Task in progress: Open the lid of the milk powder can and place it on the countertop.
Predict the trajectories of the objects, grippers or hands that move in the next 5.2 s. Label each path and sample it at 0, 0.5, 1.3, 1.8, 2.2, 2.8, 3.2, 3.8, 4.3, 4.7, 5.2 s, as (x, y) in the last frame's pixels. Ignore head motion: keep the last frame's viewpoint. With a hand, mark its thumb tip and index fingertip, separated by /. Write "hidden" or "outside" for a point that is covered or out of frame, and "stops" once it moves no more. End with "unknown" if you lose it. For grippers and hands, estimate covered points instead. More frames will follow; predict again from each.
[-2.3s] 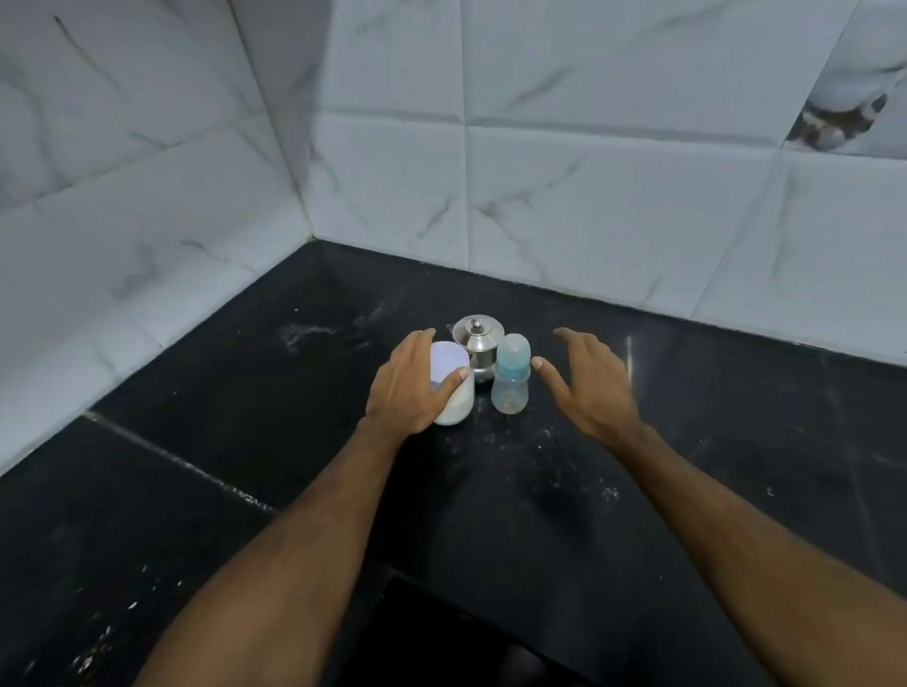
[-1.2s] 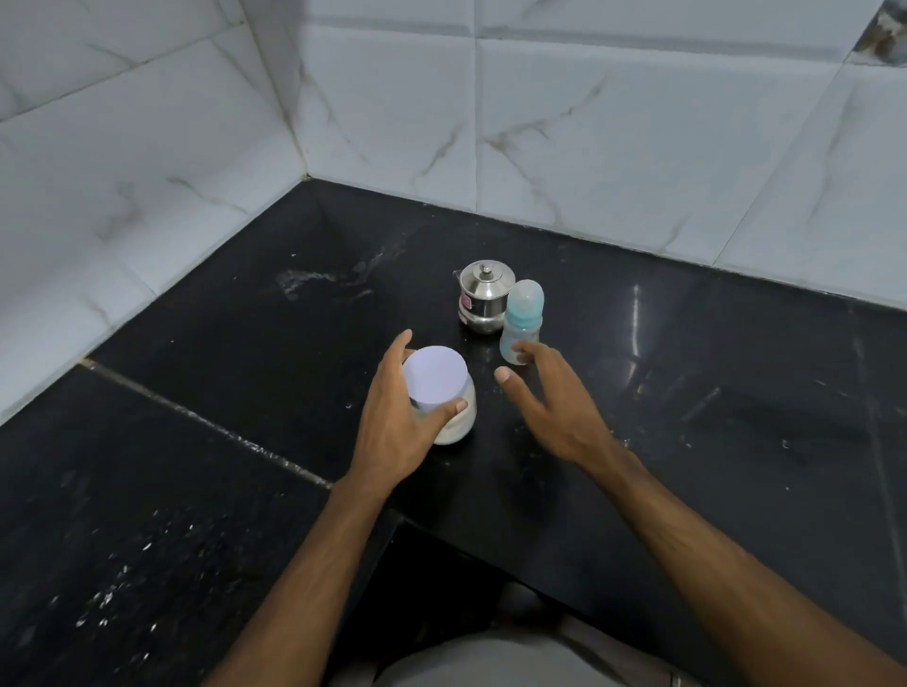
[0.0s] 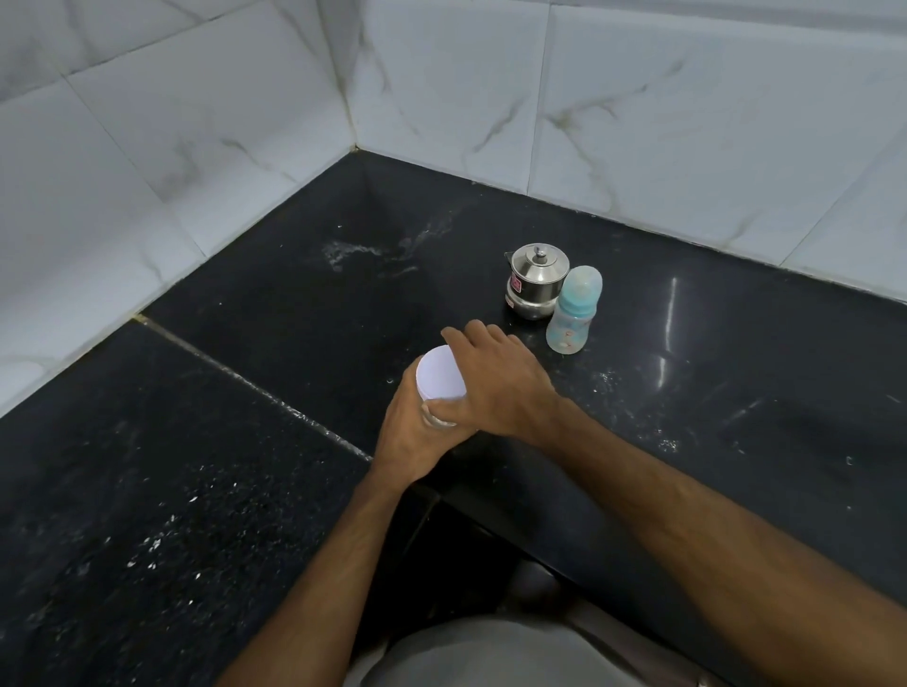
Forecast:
right hand: (424, 403)/(439, 329) (438, 412)/(427, 349) (435, 401)/(425, 327) (430, 415)/(408, 338) (425, 414)/(417, 331) (437, 412)/(423, 332) (435, 410)/(423, 339) (425, 410)/(422, 329) stops

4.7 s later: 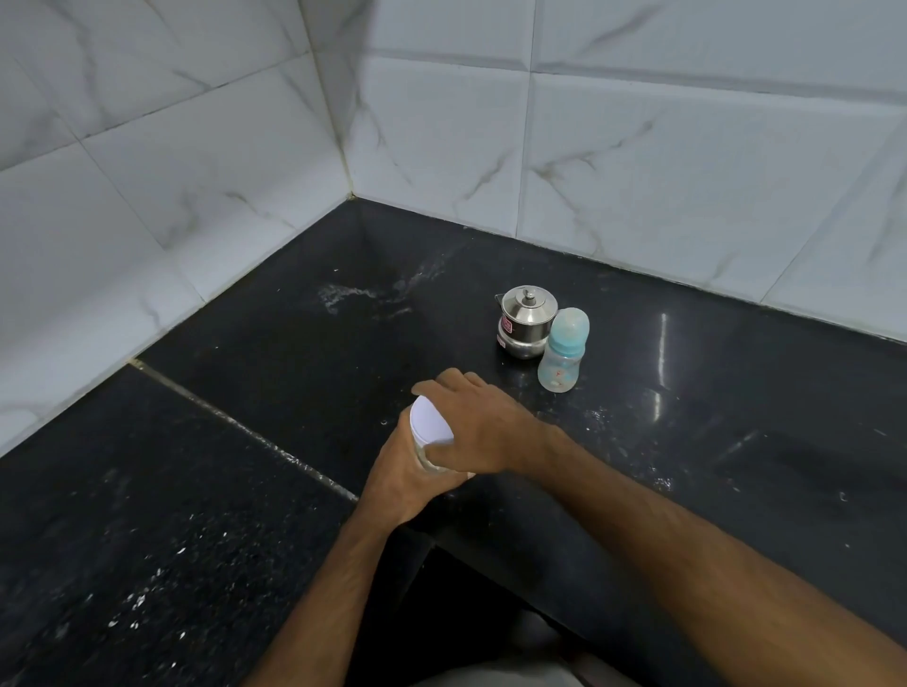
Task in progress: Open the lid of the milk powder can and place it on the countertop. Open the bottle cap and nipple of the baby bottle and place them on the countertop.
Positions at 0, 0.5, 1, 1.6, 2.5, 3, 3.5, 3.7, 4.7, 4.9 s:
clear jar of milk powder: (429, 460) (432, 461) (435, 462) (447, 439) stops
lavender jar lid: (432, 422) (433, 420) (434, 418) (502, 406) (519, 517) (526, 518) stops
clear baby bottle: (558, 370) (558, 370) (558, 370) (558, 370) (558, 370) (558, 370) (558, 370) (563, 371) (583, 419) (583, 418)
clear dome bottle cap: (570, 326) (570, 326) (570, 326) (570, 326) (570, 326) (570, 326) (570, 326) (570, 326) (609, 369) (612, 368)
teal ring with nipple: (565, 344) (565, 344) (565, 344) (565, 344) (565, 344) (565, 344) (565, 344) (567, 346) (592, 394) (593, 392)
left hand: (476, 473)/(435, 401) (483, 476)/(429, 402) (477, 473)/(428, 404) (477, 476)/(439, 402) (476, 478)/(435, 402) (492, 389)/(455, 334) (575, 368)/(550, 304) (584, 370)/(556, 306) (618, 414)/(595, 372) (619, 412)/(596, 372)
right hand: (424, 447)/(413, 379) (419, 453)/(414, 373) (422, 447)/(424, 373) (481, 427)/(501, 363) (506, 559)/(528, 465) (555, 442)/(571, 395) (587, 349)/(608, 308) (567, 345)/(584, 300) (586, 394)/(598, 347) (589, 393)/(599, 350)

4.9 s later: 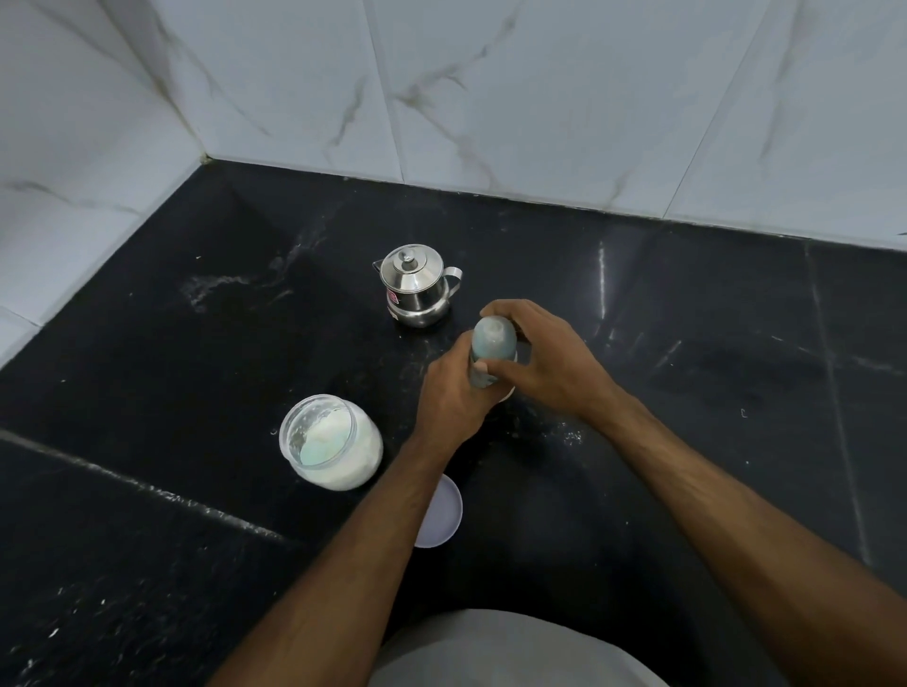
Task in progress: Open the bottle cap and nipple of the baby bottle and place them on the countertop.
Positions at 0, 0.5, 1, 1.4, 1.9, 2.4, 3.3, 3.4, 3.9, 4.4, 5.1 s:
clear dome bottle cap: (495, 336) (587, 293) (606, 342) (612, 335) stops
left hand: (517, 377)/(491, 335) (518, 379)/(494, 335) (516, 378)/(489, 333) (521, 378)/(490, 338) (517, 379)/(491, 341) (517, 384)/(500, 345) (529, 376)/(495, 353) (528, 380)/(496, 352) (524, 398)/(510, 367) (521, 391)/(487, 350) (523, 392)/(487, 349)
right hand: (477, 367)/(483, 315) (563, 308)/(589, 269) (579, 352)/(613, 310) (466, 361)/(489, 309) (473, 362)/(491, 332) (481, 367)/(488, 338) (463, 364)/(501, 330) (469, 358)/(502, 326) (477, 380)/(473, 343) (475, 388)/(482, 340) (496, 384)/(465, 347)

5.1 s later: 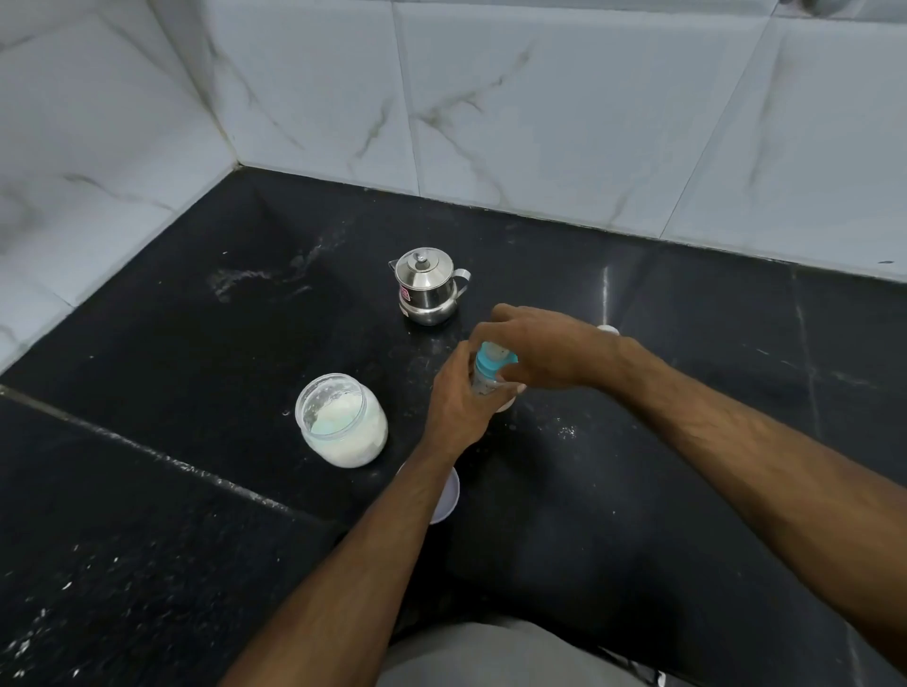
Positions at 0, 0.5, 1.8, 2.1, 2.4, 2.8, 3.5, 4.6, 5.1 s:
right hand: (497, 373)/(470, 338) (489, 379)/(473, 324) (479, 365)/(477, 333) (476, 369)/(476, 323) (476, 373)/(471, 323) (476, 381)/(465, 328) (493, 380)/(470, 336) (474, 368)/(476, 323) (484, 376)/(475, 333)

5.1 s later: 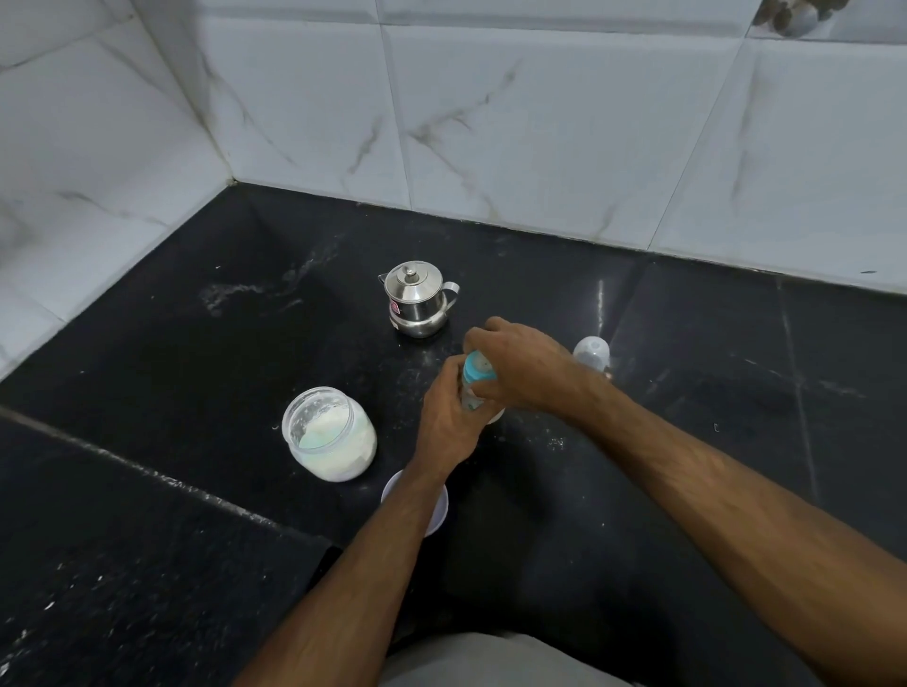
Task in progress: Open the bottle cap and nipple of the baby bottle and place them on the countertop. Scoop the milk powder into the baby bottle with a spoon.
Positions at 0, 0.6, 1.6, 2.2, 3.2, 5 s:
teal ring with nipple: (479, 368) (556, 374) (589, 405) stops
left hand: (506, 394)/(479, 360) (510, 397)/(481, 361) (511, 396)/(481, 362) (509, 398)/(478, 364) (396, 467)/(379, 450) (362, 469)/(308, 411)
right hand: (471, 388)/(463, 345) (546, 399)/(546, 343) (578, 432)/(567, 375) (556, 413)/(557, 365) (425, 434)/(427, 414) (342, 425)/(349, 428)

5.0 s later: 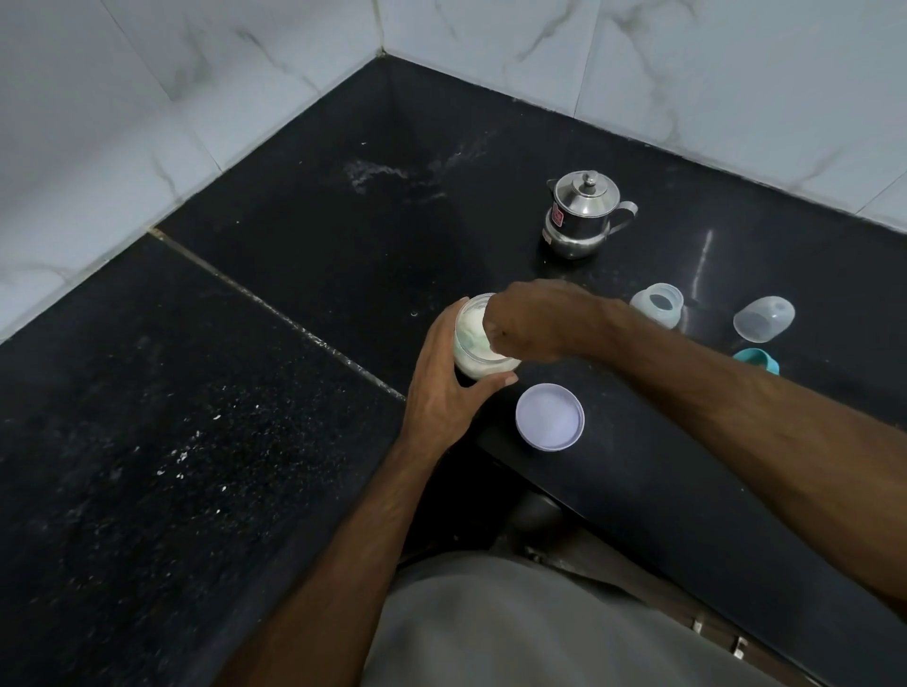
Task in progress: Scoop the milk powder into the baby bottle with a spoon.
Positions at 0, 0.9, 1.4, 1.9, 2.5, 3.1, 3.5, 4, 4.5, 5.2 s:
clear jar of milk powder: (479, 344) (482, 346) (491, 340) (493, 336) (494, 333) (492, 333) (496, 331) (517, 335) stops
pale green measuring scoop: hidden hidden (490, 337) (491, 319) (495, 322) (498, 318) (519, 293) (611, 259) (702, 274) (690, 296)
left hand: (510, 373)/(467, 304) (509, 375)/(471, 303) (513, 374)/(473, 301) (510, 370)/(473, 295) (510, 366)/(477, 293) (508, 368)/(476, 295) (520, 355)/(468, 275) (566, 304)/(526, 215) (681, 329)/(637, 250) (674, 336)/(653, 296)
right hand: (508, 324)/(512, 330) (493, 328)/(486, 326) (503, 321)/(500, 319) (517, 302)/(521, 298) (519, 307)/(522, 304) (532, 303)/(533, 304) (560, 285)/(559, 284) (656, 254)/(659, 256) (753, 274)/(750, 276) (732, 287)/(733, 290)

